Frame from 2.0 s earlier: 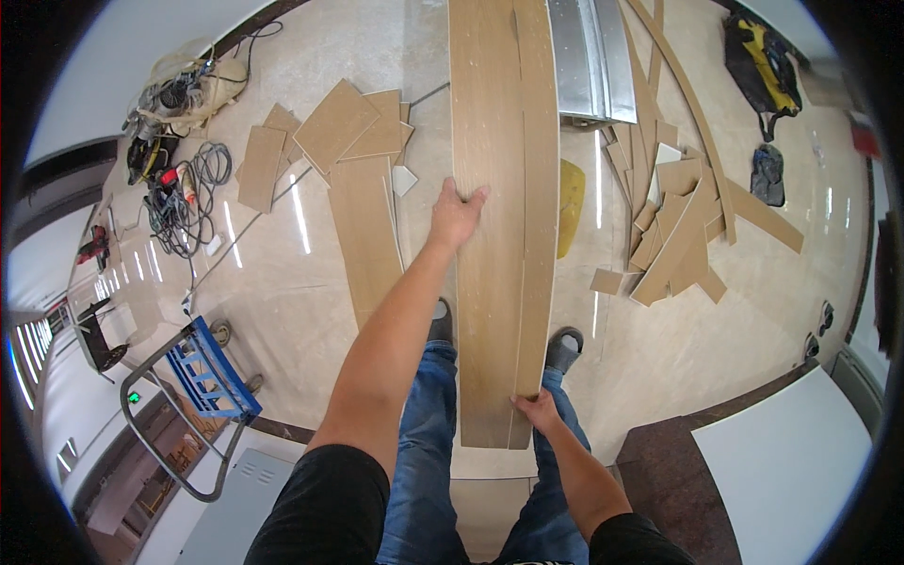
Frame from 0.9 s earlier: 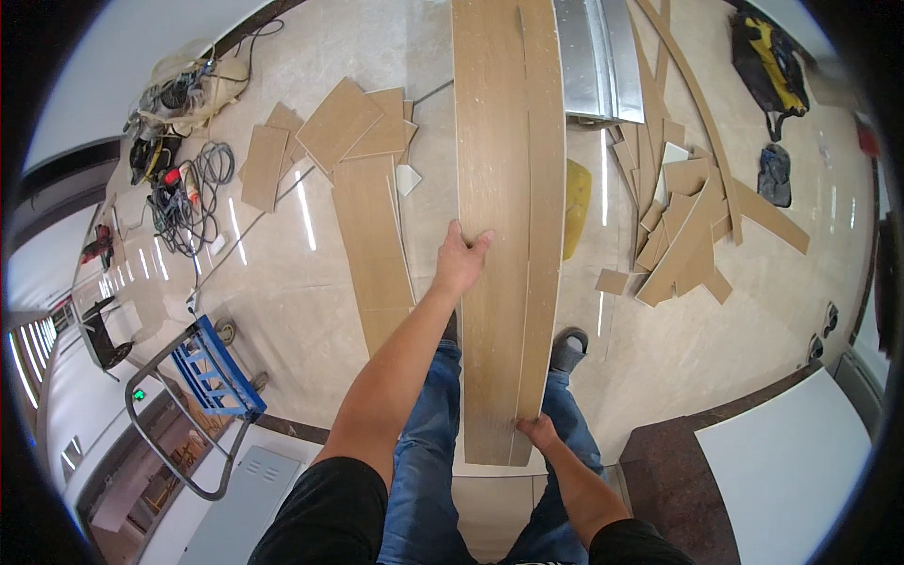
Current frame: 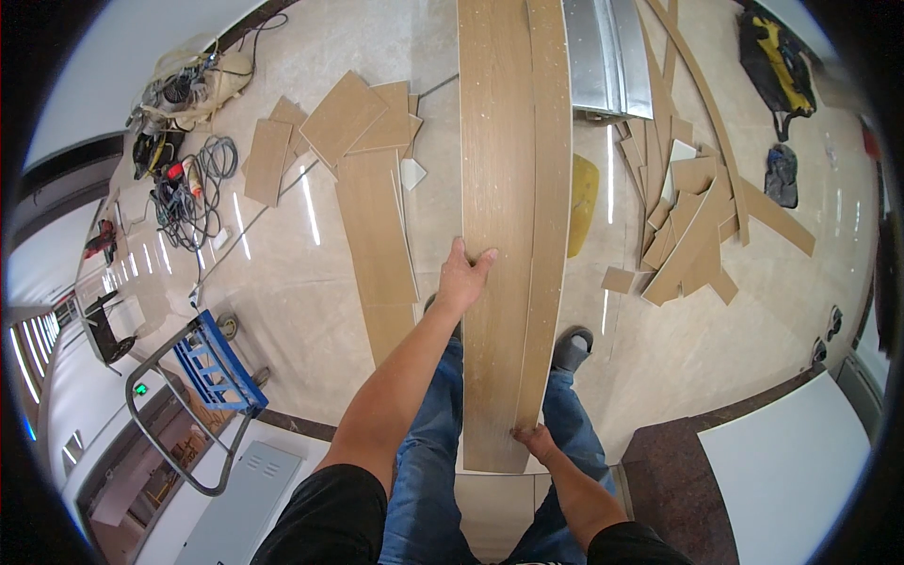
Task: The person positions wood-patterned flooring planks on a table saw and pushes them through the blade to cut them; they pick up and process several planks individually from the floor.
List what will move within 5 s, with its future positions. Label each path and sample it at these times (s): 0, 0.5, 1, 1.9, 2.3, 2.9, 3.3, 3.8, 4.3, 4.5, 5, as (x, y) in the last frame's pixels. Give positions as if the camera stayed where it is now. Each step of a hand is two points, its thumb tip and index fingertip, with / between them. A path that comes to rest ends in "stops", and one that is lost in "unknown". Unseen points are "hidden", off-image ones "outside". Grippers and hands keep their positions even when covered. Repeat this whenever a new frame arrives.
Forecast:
long wood-patterned plank: (499, 198) (499, 203) (498, 207) (498, 214) (498, 216) (496, 222) (513, 216) (346, 187) (252, 268) (280, 261) (304, 270)
long narrow wood-patterned strip: (554, 198) (554, 205) (552, 211) (552, 220) (553, 222) (551, 228) (550, 228) (647, 198) (674, 145) (695, 184) (674, 169)
left hand: (493, 251)/(471, 246) (495, 264)/(473, 260) (493, 278)/(473, 274) (493, 294)/(472, 288) (493, 297)/(472, 291) (491, 302)/(471, 295) (480, 288)/(475, 292) (304, 164)/(301, 153) (234, 260)/(243, 264) (272, 267)/(282, 278) (314, 258)/(300, 261)
right hand: (510, 432)/(516, 426) (511, 439)/(517, 434) (509, 446)/(514, 440) (506, 455)/(512, 449) (506, 457)/(512, 450) (505, 461)/(511, 453) (508, 454)/(511, 447) (597, 368)/(596, 369) (675, 290)/(682, 290) (687, 281)/(696, 282) (686, 251)/(694, 241)

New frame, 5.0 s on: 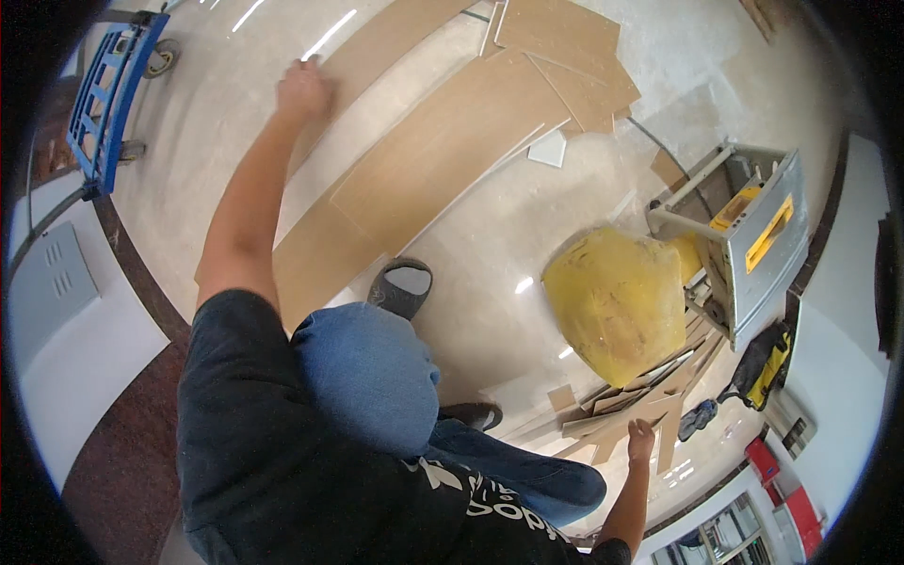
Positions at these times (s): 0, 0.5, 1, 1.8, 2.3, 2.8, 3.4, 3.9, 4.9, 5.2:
long wood-patterned plank: (339, 82) (532, 9) stops
short wood-patterned plank: (438, 148) (449, 129) (448, 132) (808, 217) (768, 155) (768, 154) stops
left hand: (336, 84)/(315, 69) (411, 156)/(380, 127) (426, 113)/(411, 105) (837, 179)/(828, 171) (770, 131)/(762, 125) (765, 140)/(761, 132) stops
right hand: (629, 420)/(636, 417) (623, 444)/(632, 437) (623, 430)/(631, 425) (812, 345)/(813, 329) (803, 241)/(798, 244) (794, 239)/(795, 235) stops

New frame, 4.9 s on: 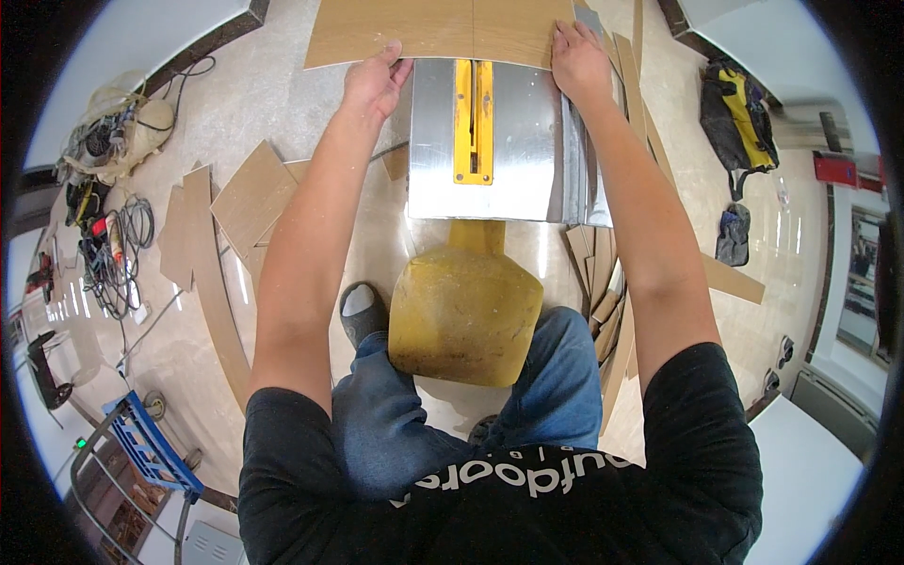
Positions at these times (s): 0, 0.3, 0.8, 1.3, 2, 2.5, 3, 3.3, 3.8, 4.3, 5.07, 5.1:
short wood-patterned plank: (439, 25) (440, 26) (437, 30) (441, 29) (442, 37) (446, 37) (438, 41) (443, 47) (440, 53) (435, 60) (439, 77) (439, 77)
left hand: (395, 43)/(390, 39) (394, 44)/(389, 39) (394, 48)/(390, 44) (396, 54)/(391, 50) (392, 65)/(386, 59) (389, 67)/(382, 61) (389, 71)/(384, 64) (391, 76)/(386, 71) (391, 85)/(386, 79) (390, 93)/(385, 86) (389, 112)/(385, 103) (389, 113)/(385, 104)
right hand: (559, 34)/(560, 20) (558, 35)/(560, 21) (559, 39)/(562, 25) (562, 44)/(563, 32) (561, 55)/(560, 44) (563, 56)/(561, 49) (561, 61)/(560, 48) (564, 67)/(564, 52) (563, 77)/(564, 58) (562, 82)/(564, 65) (565, 100)/(568, 80) (565, 101)/(568, 80)

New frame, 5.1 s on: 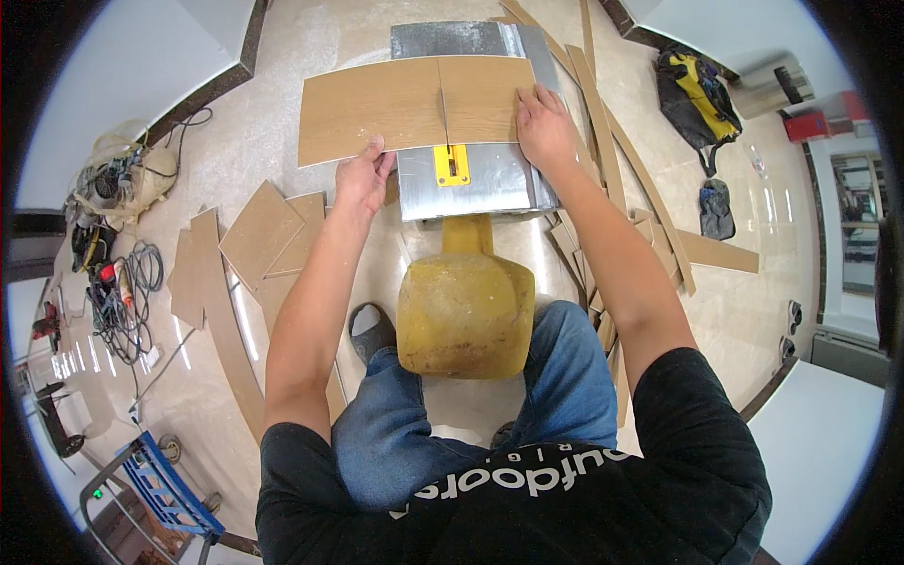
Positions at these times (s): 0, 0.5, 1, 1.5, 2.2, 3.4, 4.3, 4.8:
short wood-patterned plank: (415, 103) (417, 112) (419, 121) (419, 128) (419, 133) (309, 129) (315, 101) (315, 101)
square wood-patterned plank piece: hidden hidden hidden hidden hidden (499, 167) (538, 195) (240, 370)
left hand: (378, 139)/(373, 133) (378, 148)/(374, 143) (377, 159)/(376, 153) (381, 167)/(374, 159) (381, 173)/(375, 166) (309, 154)/(306, 150) (390, 348)/(384, 305) (243, 384)/(247, 380)
right hand: (523, 106)/(524, 89) (526, 116)/(526, 98) (528, 128)/(528, 108) unknown

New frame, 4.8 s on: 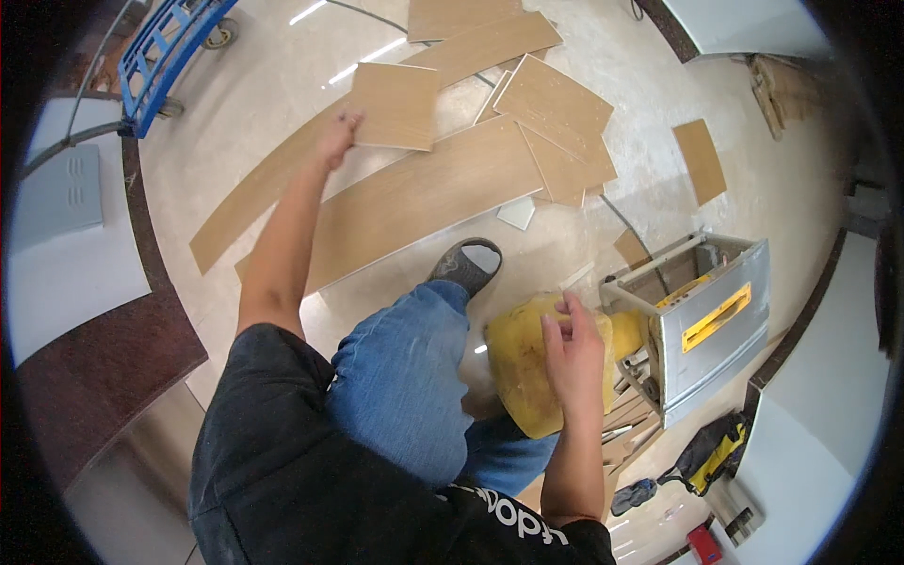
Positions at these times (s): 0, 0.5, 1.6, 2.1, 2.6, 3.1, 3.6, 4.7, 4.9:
medium-length wood-patterned plank: (410, 201) (426, 198) hidden (764, 353) (748, 312) (746, 312) stops
left hand: (374, 112)/(374, 113) (405, 184)/(389, 169) unknown
right hand: (550, 320)/(572, 295) (570, 398)/(583, 385) (664, 488)/(675, 445) (745, 445)/(748, 434) (735, 379)/(736, 375) (733, 377)/(733, 377) stops

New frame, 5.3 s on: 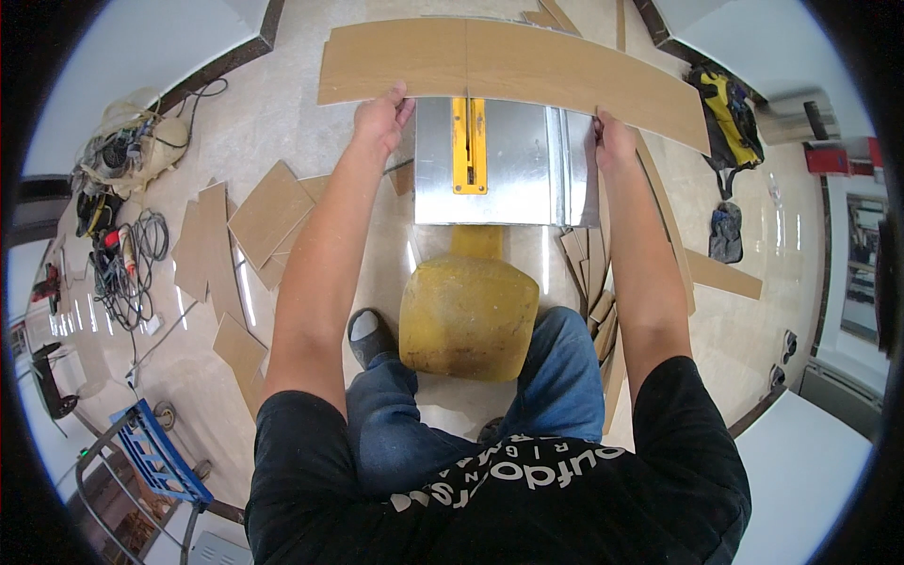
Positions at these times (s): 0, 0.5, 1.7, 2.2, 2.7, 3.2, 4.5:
medium-length wood-patterned plank: (523, 62) (528, 71) (525, 86) (529, 92) (528, 98) (527, 106) (529, 129)
left hand: (400, 82)/(398, 81) (400, 90)/(397, 87) (399, 108)/(395, 105) (401, 117)/(397, 113) (400, 125)/(397, 122) (400, 135)/(398, 132) (401, 161)/(400, 157)
right hand: (598, 107)/(599, 105) (598, 113)/(599, 110) (599, 128)/(599, 130) (600, 137)/(602, 138) (601, 144)/(602, 146) (602, 154)/(602, 157) (606, 175)/(605, 176)

